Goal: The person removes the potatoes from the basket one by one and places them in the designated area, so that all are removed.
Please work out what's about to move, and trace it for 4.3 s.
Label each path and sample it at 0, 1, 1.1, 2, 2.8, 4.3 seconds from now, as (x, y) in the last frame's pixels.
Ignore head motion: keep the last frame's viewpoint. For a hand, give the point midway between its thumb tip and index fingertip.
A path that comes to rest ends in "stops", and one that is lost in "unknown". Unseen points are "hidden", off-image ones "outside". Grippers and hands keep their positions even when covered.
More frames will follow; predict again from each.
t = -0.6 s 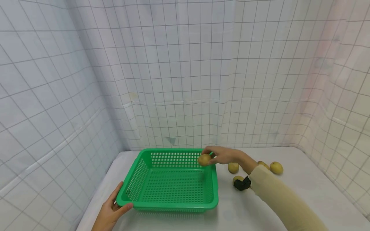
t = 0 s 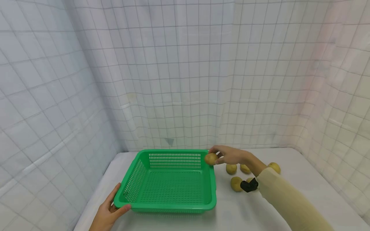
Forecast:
yellow potato: (211, 158) (231, 161) (232, 162) (247, 167) (266, 169) (285, 184)
right hand: (205, 157) (224, 161) (226, 162) (241, 166) (259, 168) (279, 182)

